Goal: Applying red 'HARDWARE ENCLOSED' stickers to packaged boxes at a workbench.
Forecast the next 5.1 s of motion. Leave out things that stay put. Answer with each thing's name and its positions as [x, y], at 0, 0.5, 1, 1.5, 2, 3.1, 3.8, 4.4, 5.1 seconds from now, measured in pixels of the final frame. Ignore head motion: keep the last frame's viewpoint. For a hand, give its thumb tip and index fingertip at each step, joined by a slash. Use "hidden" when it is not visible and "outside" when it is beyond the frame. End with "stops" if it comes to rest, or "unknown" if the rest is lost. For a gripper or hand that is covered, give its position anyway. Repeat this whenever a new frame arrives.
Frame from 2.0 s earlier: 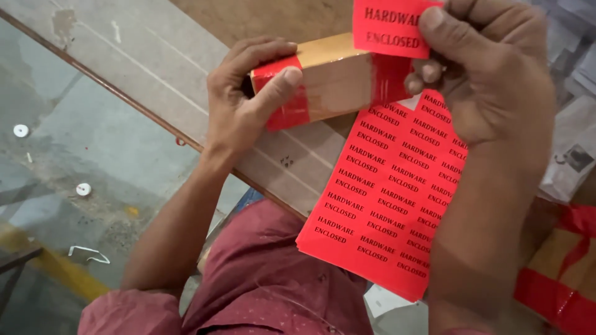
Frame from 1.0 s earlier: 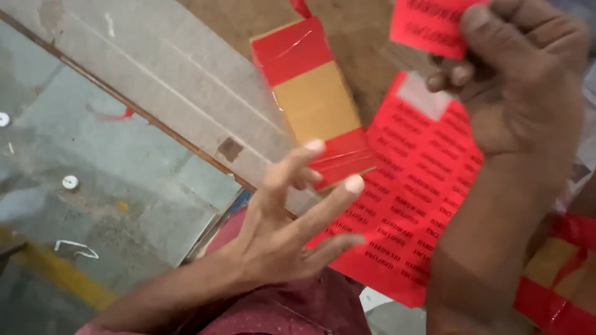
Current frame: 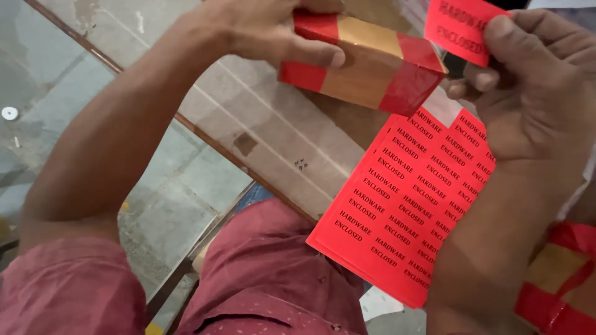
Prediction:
small cardboard box with red tape: [361, 63] [375, 91] [379, 94] [387, 92] [410, 88] outside outside [560, 294] [566, 295]
red HARDWARE ENCLOSED sticker: [464, 26] [390, 84] [389, 91] [394, 88] [405, 81] outside outside [586, 307] [590, 306]
left hand: [333, 67]/[332, 23] [347, 129]/[356, 24] [349, 128]/[379, 70] [361, 129]/[386, 79] [408, 134]/[460, 95] [445, 280]/[495, 263] [446, 280]/[489, 254] [447, 278]/[491, 253] [448, 271]/[490, 246]
right hand: [500, 22]/[495, 33] [421, 72]/[426, 74] [417, 82]/[422, 84] [410, 77]/[438, 73] [520, 76]/[581, 43] outside [556, 316]/outside [512, 307]/[578, 322] [507, 310]/outside

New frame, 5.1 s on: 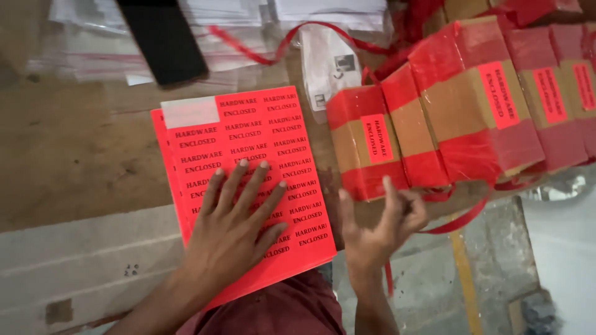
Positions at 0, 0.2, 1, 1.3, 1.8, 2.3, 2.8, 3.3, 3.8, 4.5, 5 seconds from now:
cardboard box with red tape and ribbon: hidden hidden outside outside outside [62, 127] [69, 141] [113, 255] [84, 157] [64, 178] [64, 178]
red HARDWARE ENCLOSED sticker sheets: [246, 186] [246, 186] [246, 186] [246, 186] [246, 186] [246, 186] [246, 186] [246, 186] [246, 186] [246, 186] [258, 198]
left hand: [283, 224]/[280, 180] [284, 223]/[282, 180] [281, 220]/[272, 179] [280, 219]/[271, 178] [279, 213]/[270, 172] [272, 211]/[264, 174] [269, 217]/[258, 179] [258, 246]/[262, 218] [272, 229]/[264, 190] [262, 227]/[254, 193] [231, 196]/[223, 171]
right hand: [342, 193]/[381, 177] [348, 204]/[363, 196] outside outside outside [193, 75]/[170, 89] [207, 91]/[181, 102] [243, 177]/[218, 175] [217, 163]/[201, 122] [252, 169]/[256, 126] [267, 196]/[263, 165]

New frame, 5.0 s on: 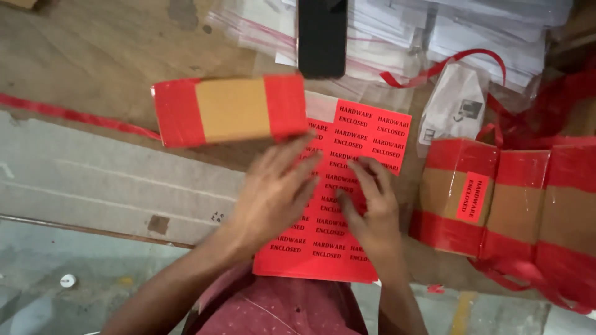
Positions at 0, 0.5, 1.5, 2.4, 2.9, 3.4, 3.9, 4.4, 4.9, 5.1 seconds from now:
red HARDWARE ENCLOSED sticker sheets: [331, 191] [335, 212] [339, 221] [328, 228] [328, 227] [332, 216] [331, 214] [324, 209] [321, 214] [321, 214]
red HARDWARE ENCLOSED sticker: hidden hidden hidden hidden hidden [331, 150] [342, 151] [355, 132] [196, 73] [201, 84]
left hand: [312, 180]/[318, 154] [321, 162]/[305, 113] [314, 145]/[309, 125] [315, 163]/[330, 119] [313, 163]/[327, 115] [307, 172]/[317, 122] [302, 170]/[310, 120] [295, 163]/[314, 125] [306, 182]/[317, 152] [282, 190]/[286, 166]
right hand: [340, 192]/[351, 162] [332, 184]/[346, 154] [342, 180]/[350, 161] [327, 159]/[327, 143] [327, 160]/[322, 141] [337, 153]/[339, 145] [344, 146]/[349, 143] [360, 126]/[370, 115] [184, 64]/[158, 44] [182, 78]/[169, 68]

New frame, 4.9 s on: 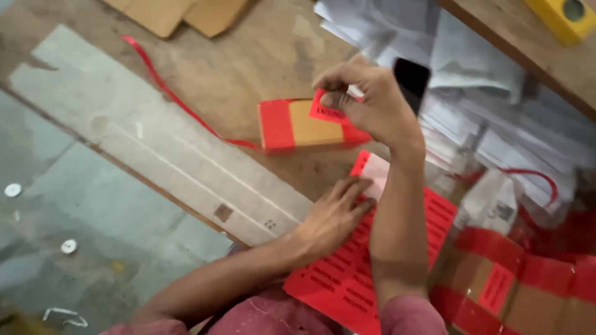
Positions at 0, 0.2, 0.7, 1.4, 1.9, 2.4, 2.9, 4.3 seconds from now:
cardboard box with red tape and ribbon: [312, 124] [312, 124] [312, 124] [312, 124] [312, 124] [312, 124] [315, 122] [322, 115]
red HARDWARE ENCLOSED sticker: [331, 107] [323, 115] [319, 122] [324, 118] [327, 120] [325, 118] [325, 120] [320, 112]
left hand: [350, 220]/[370, 199] [337, 214]/[352, 195] [312, 122]/[282, 83] [296, 119]/[269, 84] [299, 157]/[305, 137] [330, 160]/[333, 121] [329, 160]/[331, 122] [303, 150]/[294, 83]
right hand: [325, 99]/[320, 82] [313, 107]/[310, 97] [312, 115]/[292, 87] [335, 109]/[337, 109] [339, 109]/[341, 107] [336, 109]/[341, 108] [334, 109]/[340, 107] [372, 152]/[395, 71]

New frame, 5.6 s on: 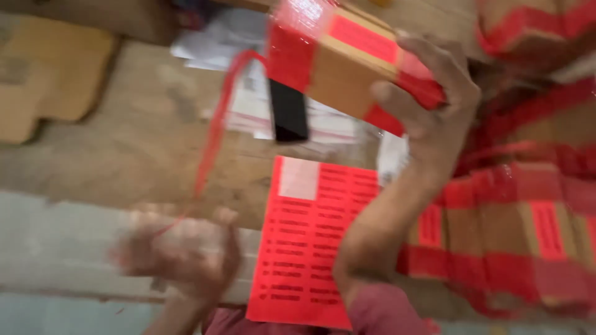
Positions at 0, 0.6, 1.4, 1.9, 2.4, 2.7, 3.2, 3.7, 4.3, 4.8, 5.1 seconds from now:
cardboard box with red tape and ribbon: [352, 65] [475, 220] [449, 221] stops
cardboard box with red tape and ribbon: hidden hidden hidden outside [392, 64] [232, 113] [210, 173] stops
red HARDWARE ENCLOSED sticker sheets: [315, 242] [315, 242] [315, 242] [315, 242] [315, 242] [315, 242] [333, 230] [333, 242] [334, 249] [326, 250] [330, 247]
red HARDWARE ENCLOSED sticker: [363, 39] [498, 222] [466, 219] stops
red HARDWARE ENCLOSED sticker: hidden hidden hidden hidden hidden hidden hidden hidden hidden [355, 184] [372, 188]
left hand: [234, 209]/[220, 191] [340, 265]/[351, 230] [342, 260]/[348, 223] [339, 264]/[342, 227] [341, 258]/[343, 222] [349, 263]/[352, 228] [333, 260]/[334, 226] [335, 174]/[335, 149] [348, 180]/[357, 165] [342, 182]/[347, 155] [336, 171]/[342, 143]
right hand: [377, 90]/[407, 47] [452, 246]/[488, 244] [575, 144]/outside outside [532, 16]/outside [280, 155]/[281, 82] [334, 202]/[340, 177] [353, 215]/[358, 196] [366, 180]/[364, 164] [360, 185]/[357, 178] [377, 190]/[379, 191]

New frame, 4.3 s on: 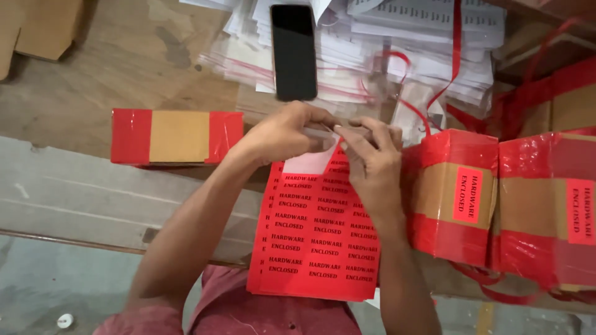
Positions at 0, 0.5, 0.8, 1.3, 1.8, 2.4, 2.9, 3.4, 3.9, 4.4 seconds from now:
cardboard box with red tape and ribbon: [177, 138] [177, 138] [177, 138] [177, 138] [177, 138] [177, 138] [177, 138] [177, 138] [191, 164] [190, 165]
red HARDWARE ENCLOSED sticker sheets: [319, 219] [309, 220] [315, 216] [319, 215] [308, 211] [311, 218] stops
red HARDWARE ENCLOSED sticker: hidden [332, 148] [351, 152] [382, 147] [344, 125] [319, 115] [312, 118] [197, 118] [182, 159] [191, 161]
left hand: [328, 145]/[338, 128] [320, 147]/[327, 117] [317, 136]/[323, 105] [300, 147]/[306, 109] [318, 149]/[320, 109] [320, 117]/[303, 90] [297, 165]/[265, 131] [213, 194]/[206, 180] [188, 200]/[125, 145] [191, 201]/[125, 148]
right hand: [346, 144]/[341, 126] [338, 150]/[333, 142] [357, 155]/[358, 156] [388, 147]/[401, 147] [351, 128]/[360, 116] [357, 146]/[387, 111] [329, 125]/[331, 121] [220, 116]/[221, 116] [191, 150]/[199, 152] [197, 150]/[205, 154]

